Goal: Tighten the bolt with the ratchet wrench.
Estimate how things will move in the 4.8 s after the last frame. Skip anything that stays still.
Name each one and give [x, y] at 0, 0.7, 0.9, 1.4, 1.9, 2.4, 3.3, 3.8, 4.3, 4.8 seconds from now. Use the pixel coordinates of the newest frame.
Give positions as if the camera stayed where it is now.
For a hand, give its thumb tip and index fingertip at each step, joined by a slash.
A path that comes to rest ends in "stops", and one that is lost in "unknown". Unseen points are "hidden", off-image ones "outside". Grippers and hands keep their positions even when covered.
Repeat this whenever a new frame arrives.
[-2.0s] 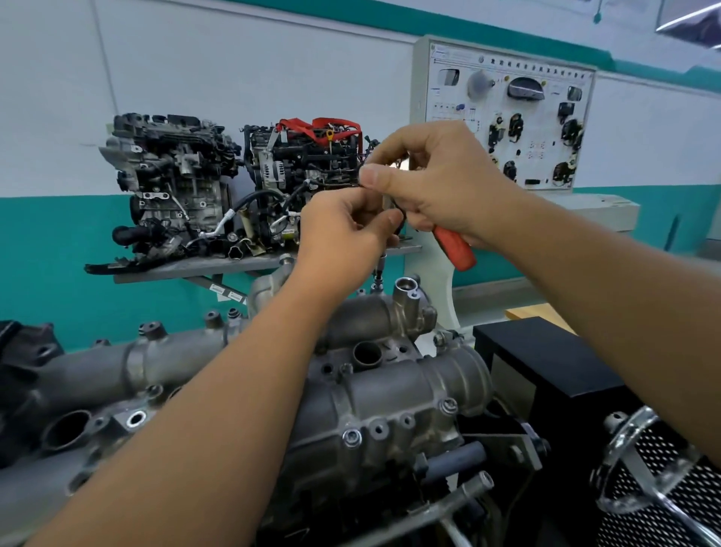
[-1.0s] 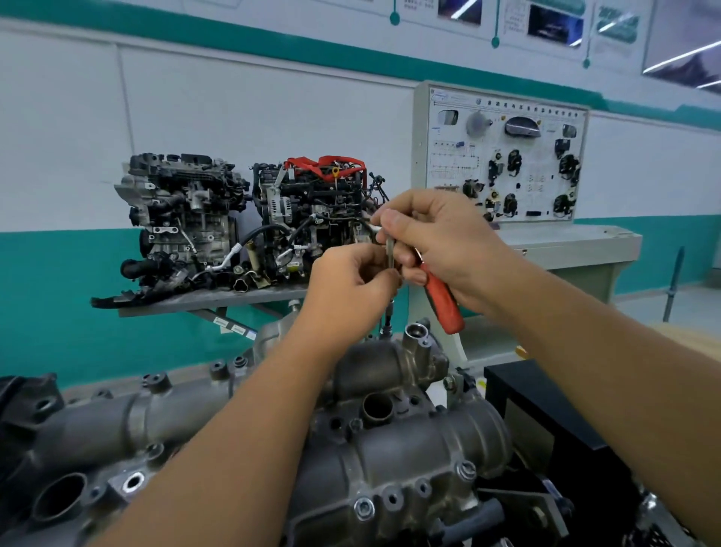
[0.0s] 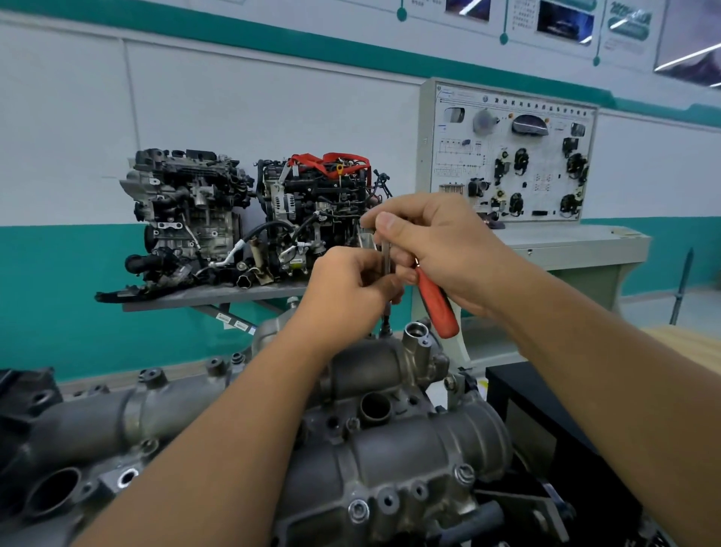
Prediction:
red-handled ratchet wrench with extension bar: [419, 272] [420, 274] [423, 279] [411, 285] [424, 285] [424, 280] [470, 257] [469, 247] [478, 239] [468, 239]
left hand: [402, 274]/[399, 285] [392, 287]/[398, 292] [406, 304]/[393, 299] [389, 298]/[389, 298] [407, 307]/[404, 301] [403, 297]/[397, 295] [405, 297]/[399, 298] [407, 296]/[397, 298] [411, 293]/[398, 297] [404, 260]/[397, 277]
right hand: [376, 223]/[365, 228] [374, 219]/[369, 232] [360, 223]/[393, 237] [366, 216]/[377, 230] [372, 222]/[388, 243] [365, 226]/[375, 237] [406, 226]/[406, 222] [399, 212]/[402, 216] [408, 211]/[409, 207] [398, 215]/[403, 219]

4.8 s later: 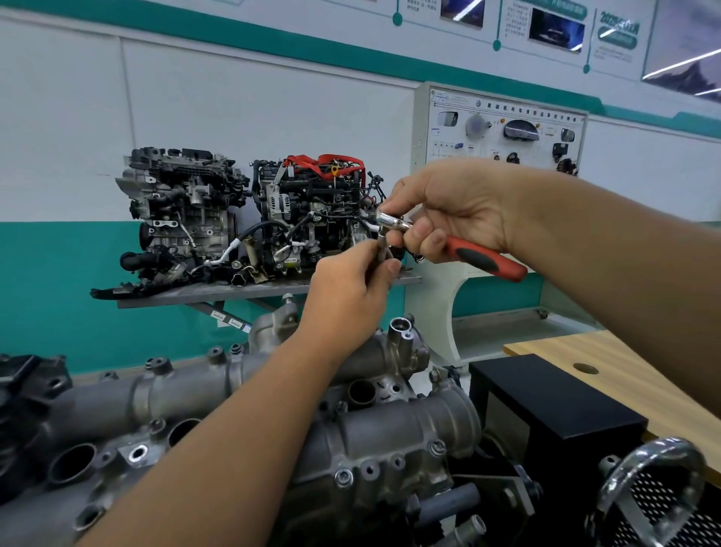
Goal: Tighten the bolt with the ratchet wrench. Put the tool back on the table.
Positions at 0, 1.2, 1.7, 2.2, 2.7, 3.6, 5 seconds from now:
red-handled ratchet wrench with extension bar: [446, 242] [447, 235] [389, 226] [444, 228] [484, 283] [545, 336] outside
left hand: [389, 260]/[383, 276] [384, 267]/[388, 271] [388, 292]/[368, 302] [409, 310]/[390, 329] [395, 284]/[381, 302] [432, 293]/[430, 308] outside
right hand: [384, 220]/[388, 224] [404, 258]/[422, 250] [356, 243]/[388, 230] [403, 226]/[424, 224] [428, 230]/[442, 245] [491, 271]/[502, 286] outside

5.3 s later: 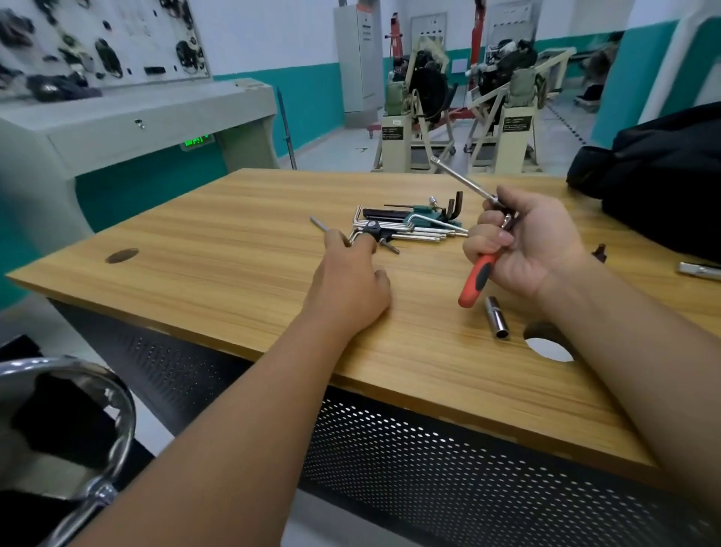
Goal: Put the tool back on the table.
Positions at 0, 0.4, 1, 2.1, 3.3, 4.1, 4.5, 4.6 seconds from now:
red-handled ratchet wrench with extension bar: [491, 252] [505, 240] [520, 232] [535, 230] [658, 253] [632, 255] stops
deep chrome socket: [497, 318] [497, 318] [497, 318] [460, 311] hidden hidden hidden hidden
left hand: [381, 266]/[373, 256] [378, 260]/[365, 259] [474, 244]/[454, 275] [429, 254]/[443, 256] [455, 252]/[450, 257] [477, 233]/[475, 233] [477, 241]/[483, 242] [503, 233]/[496, 242]
right hand: [492, 190]/[491, 205] [510, 185]/[509, 199] [534, 175]/[528, 191] [551, 180]/[549, 192] [641, 202]/[653, 202] [616, 203]/[627, 207] stops

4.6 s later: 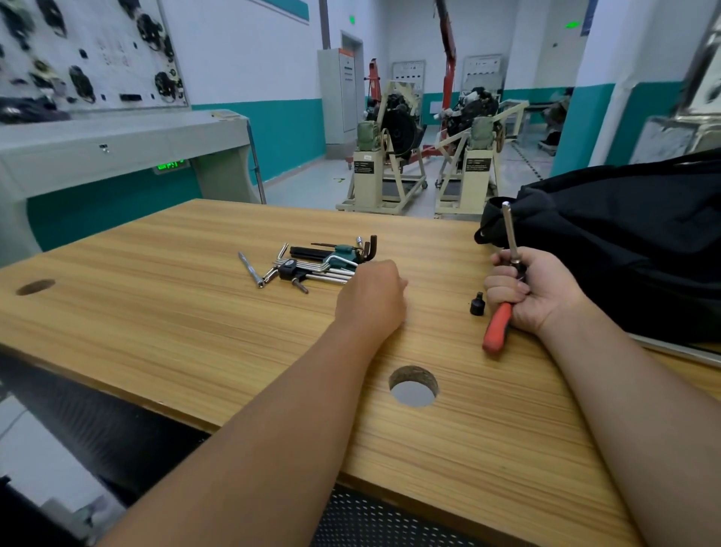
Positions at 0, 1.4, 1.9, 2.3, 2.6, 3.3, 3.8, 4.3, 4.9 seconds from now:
red-handled ratchet wrench with extension bar: [506, 300] [484, 310] [253, 513] hidden hidden hidden hidden hidden hidden
left hand: [401, 278]/[396, 286] [344, 303]/[350, 316] unknown
right hand: [495, 255]/[499, 258] [455, 257]/[462, 268] unknown

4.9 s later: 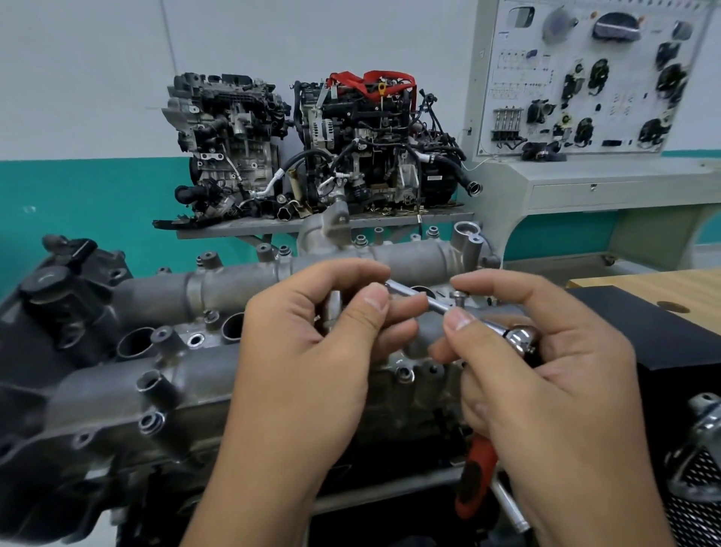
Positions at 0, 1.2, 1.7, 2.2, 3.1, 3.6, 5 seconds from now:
red-handled ratchet wrench with extension bar: [499, 412] [578, 357] [582, 353] [586, 350] [474, 279] [601, 295] [648, 354]
deep chrome socket: [332, 309] [323, 260] [351, 271] hidden hidden [359, 272] hidden
left hand: [382, 294]/[402, 283] [384, 261]/[383, 260] [389, 293]/[388, 288] [385, 298]/[374, 296] [401, 270]/[398, 261] [373, 292]/[380, 295] [392, 300]/[379, 297]
right hand: [455, 319]/[456, 278] [543, 242]/[556, 253] unknown

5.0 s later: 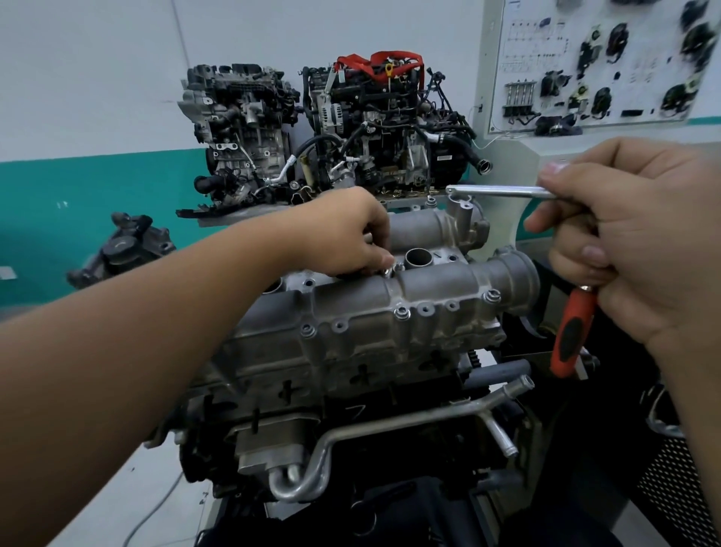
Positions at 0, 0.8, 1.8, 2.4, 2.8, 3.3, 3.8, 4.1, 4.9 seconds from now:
red-handled ratchet wrench with extension bar: [586, 280] [510, 231] [470, 192] [467, 179] [432, 203] [447, 195] [463, 191] [447, 136] [521, 245]
left hand: [394, 260]/[383, 257] [397, 262]/[390, 258] [393, 261]/[379, 258] [389, 255]/[370, 260] [394, 254]/[372, 260] [392, 252]/[365, 254] [392, 252]/[370, 255] [392, 253]/[386, 255] [384, 254]/[373, 261]
right hand: [541, 161]/[574, 185] [426, 213]/[432, 214] [402, 197]/[364, 185] [380, 190]/[361, 175] [374, 191]/[390, 175] [365, 183]/[345, 158] [367, 176]/[342, 150] [389, 155]/[369, 138] [519, 167]/[534, 166]

